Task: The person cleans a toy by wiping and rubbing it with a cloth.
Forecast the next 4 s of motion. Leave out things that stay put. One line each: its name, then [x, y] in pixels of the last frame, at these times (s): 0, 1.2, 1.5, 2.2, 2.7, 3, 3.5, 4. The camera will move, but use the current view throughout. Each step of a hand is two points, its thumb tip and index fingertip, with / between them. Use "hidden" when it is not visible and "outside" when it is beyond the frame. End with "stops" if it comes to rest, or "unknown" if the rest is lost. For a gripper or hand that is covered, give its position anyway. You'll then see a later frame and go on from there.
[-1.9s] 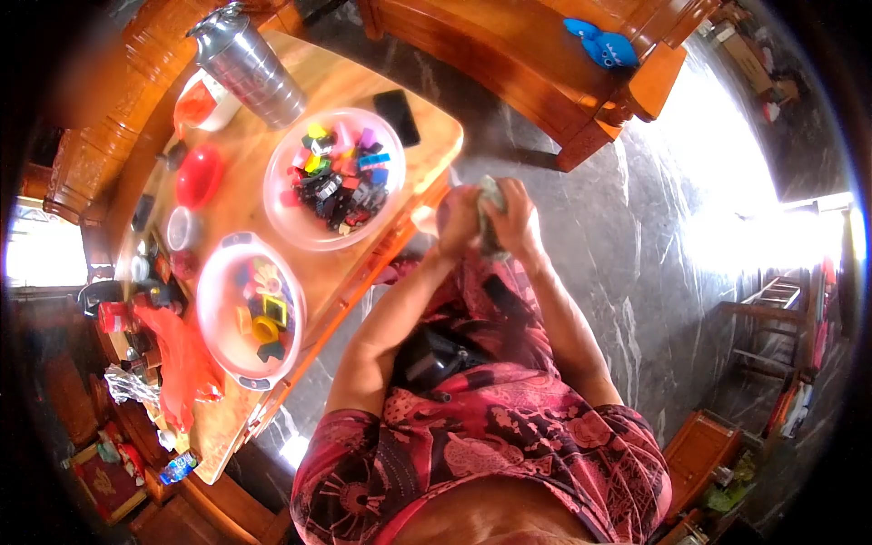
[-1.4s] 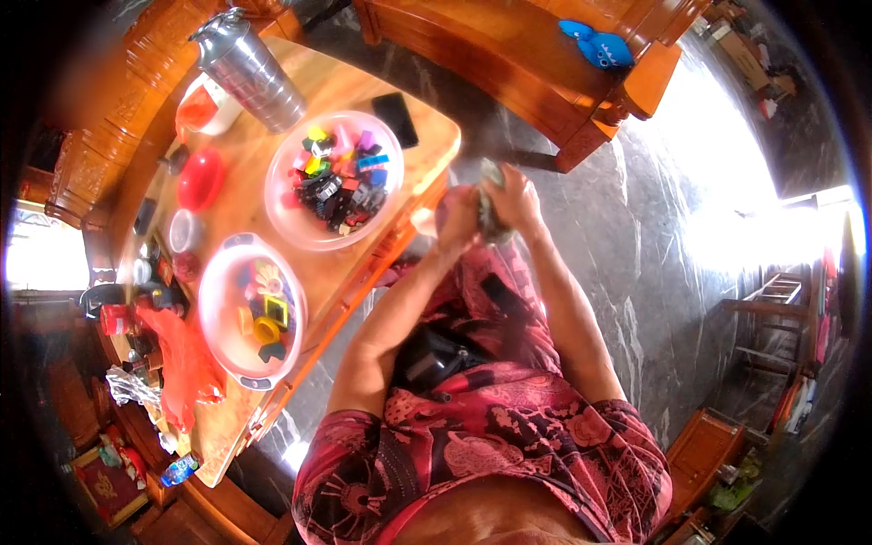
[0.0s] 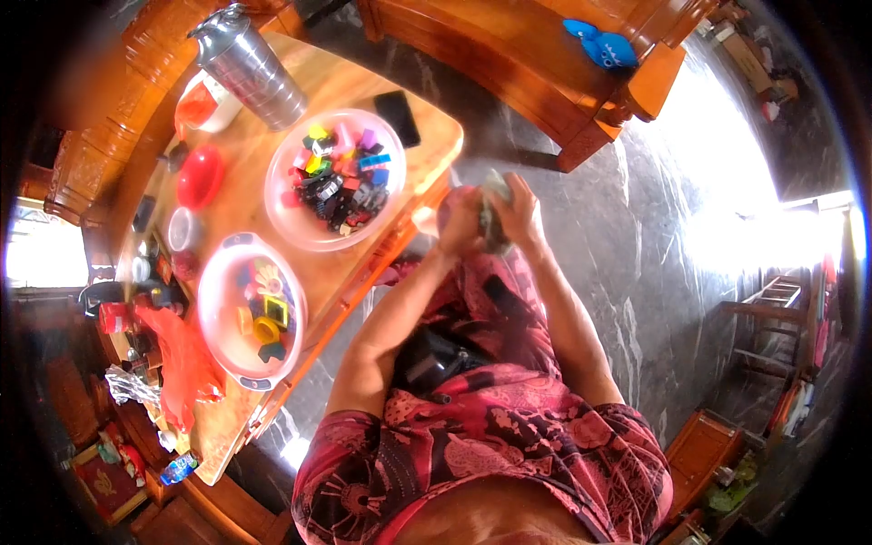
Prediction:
right hand: [491, 191]/[502, 181] [488, 207]/[499, 183] [490, 196]/[503, 184] [487, 198]/[499, 187] [487, 215]/[502, 188] [489, 206]/[501, 187] [495, 187]/[507, 185] [489, 211]/[497, 191]

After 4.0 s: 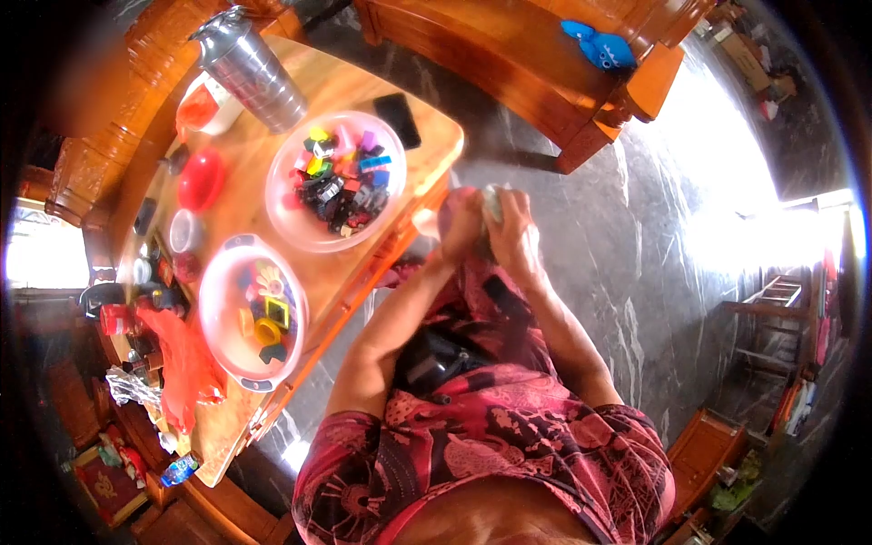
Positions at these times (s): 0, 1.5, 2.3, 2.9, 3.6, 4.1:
pale green cloth: [492, 214] [478, 208] [511, 217] [514, 219] [515, 208] [508, 212]
left hand: [485, 197]/[488, 203] [459, 183]/[475, 187] [501, 218]/[503, 204] [501, 203]/[495, 196] [462, 184]/[477, 198] [437, 198]/[458, 183]
right hand: [490, 211]/[498, 191] [473, 222]/[491, 180] [513, 200]/[505, 191] [510, 208]/[507, 188] [519, 200]/[514, 189] [509, 204]/[504, 188]

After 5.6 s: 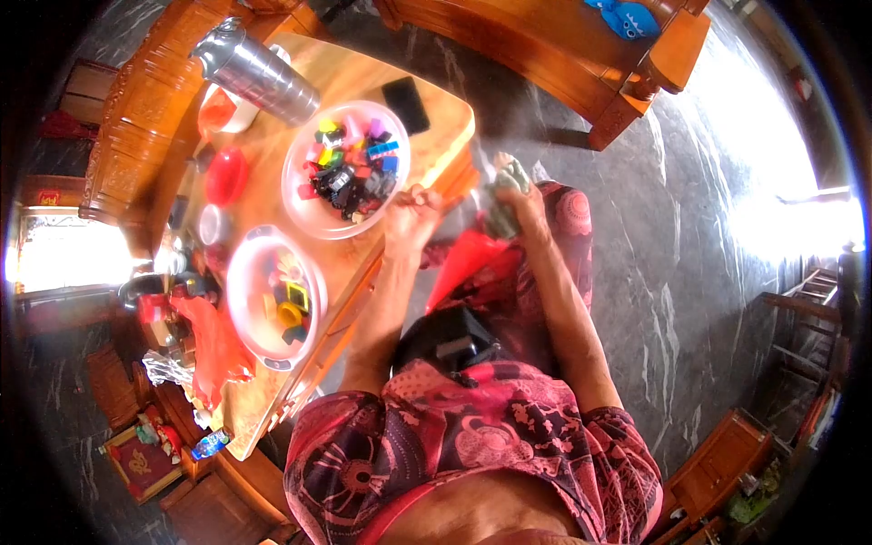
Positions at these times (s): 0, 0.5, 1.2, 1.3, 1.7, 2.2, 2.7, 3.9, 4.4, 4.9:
pale green cloth: [505, 198] [504, 199] [498, 203] [500, 201] [496, 210] [492, 211] [496, 201] [495, 206] [497, 209] [492, 212]
small gray toy piece: [414, 198] [412, 196] hidden hidden hidden hidden hidden hidden hidden [465, 188]
left hand: [407, 196]/[408, 199] [404, 194]/[407, 197] [472, 205]/[476, 204] [480, 203]/[482, 202] [485, 209]/[486, 210] [473, 204]/[476, 201] [481, 202]/[482, 197] [469, 201]/[472, 204] [476, 207]/[478, 208] [469, 202]/[463, 202]
right hand: [500, 190]/[501, 171] [499, 193]/[503, 168] [503, 184]/[501, 176] [503, 182]/[505, 169] [503, 180]/[499, 174] [500, 186]/[495, 171] [496, 196]/[492, 177] [491, 207]/[490, 179] [498, 197]/[493, 183] [491, 205]/[487, 184]

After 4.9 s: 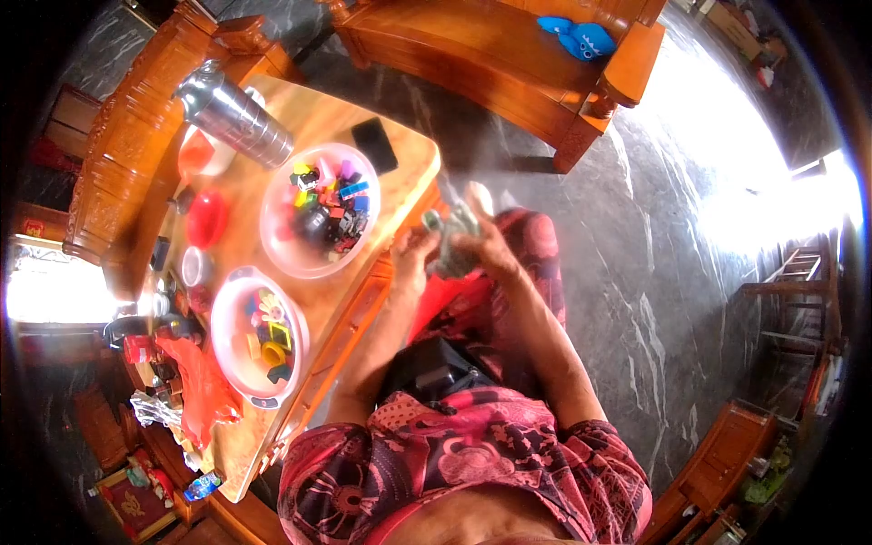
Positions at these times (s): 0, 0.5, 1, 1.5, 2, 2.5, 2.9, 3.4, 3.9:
pale green cloth: [458, 241] [457, 237] [466, 241] [458, 234] [465, 228] [466, 226] [464, 230] [478, 220] [469, 238]
small gray toy piece: [432, 221] [437, 229] hidden hidden hidden hidden hidden [465, 252] [439, 231]
left hand: [437, 234]/[431, 234] [440, 236]/[439, 237] [451, 254]/[452, 246] [433, 238]/[436, 234] [449, 244]/[445, 240] [434, 244]/[436, 244] [440, 235]/[448, 231] [457, 244]/[462, 241] [444, 241]/[436, 220]
right hand: [456, 234]/[452, 215] [455, 232]/[451, 218] [465, 218]/[459, 209] [458, 238]/[455, 209] [464, 224]/[465, 202] [477, 216]/[474, 202] [458, 232]/[456, 212] [477, 212]/[472, 203] [481, 233]/[453, 223]

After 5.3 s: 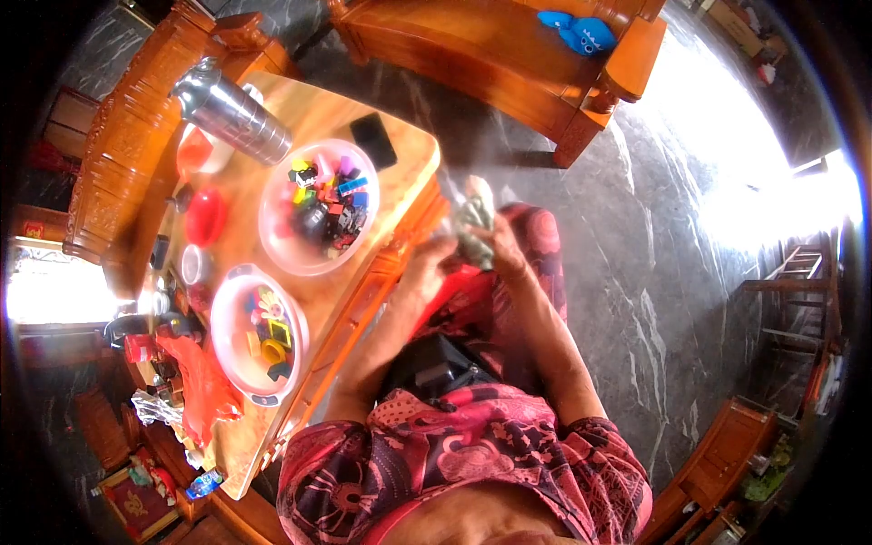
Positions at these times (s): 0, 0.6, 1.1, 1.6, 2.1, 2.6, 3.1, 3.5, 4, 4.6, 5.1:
pale green cloth: [474, 230] [474, 227] [469, 231] [477, 227] [464, 235] [465, 231] [463, 251] [463, 246] stops
small gray toy piece: [454, 253] [449, 250] [446, 247] [451, 244] [435, 236] [445, 224] [443, 229] [442, 232] [451, 230] [440, 230] [440, 228]
left hand: [450, 238]/[458, 235] [453, 240]/[453, 238] [457, 248]/[444, 236] [465, 248]/[458, 238] [438, 236]/[435, 230] [441, 232]/[439, 233] [445, 235]/[444, 232] [430, 227]/[432, 224] [448, 232]/[446, 223] [444, 235]/[441, 229] [439, 232]/[440, 231]
right hand: [465, 229]/[461, 212] [476, 213]/[468, 208] [462, 231]/[458, 222] [478, 217]/[474, 208] [459, 239]/[453, 225] [459, 229]/[457, 229] [463, 234]/[454, 242] [461, 240]/[456, 233] [462, 235]/[459, 229] [463, 235]/[459, 234] [459, 244]/[457, 237]

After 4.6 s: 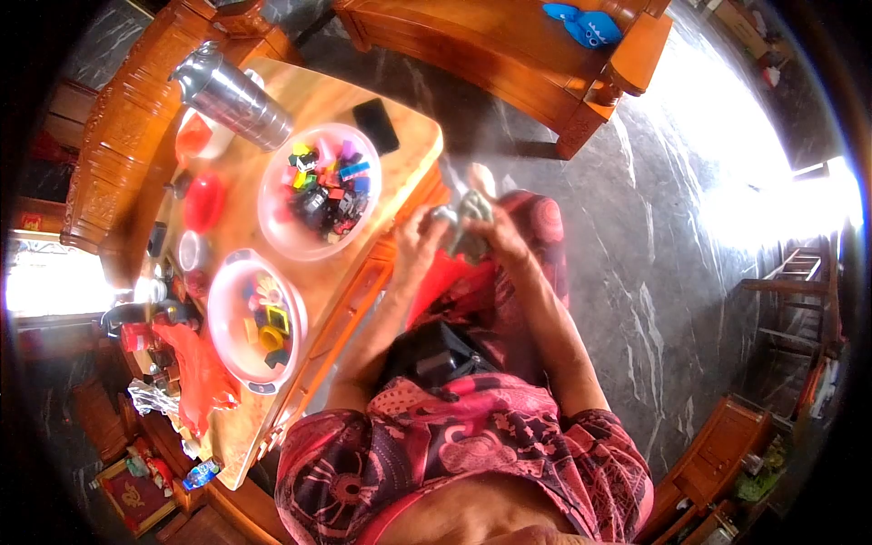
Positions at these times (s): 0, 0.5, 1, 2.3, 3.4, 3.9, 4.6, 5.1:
small gray toy piece: [444, 215] [444, 213] [449, 222] hidden hidden hidden hidden [457, 233]
left hand: [448, 220]/[445, 214] [443, 216]/[444, 216] [458, 229]/[456, 222] [450, 223]/[456, 226] [461, 225]/[458, 224] [440, 224]/[439, 223] [460, 229]/[463, 233] [455, 228]/[456, 225]
right hand: [467, 220]/[463, 219] [463, 230]/[461, 222] [469, 219]/[459, 220] [471, 206]/[464, 204] [470, 209]/[466, 202] [471, 216]/[453, 201] [479, 197]/[476, 195] [474, 206]/[459, 220]

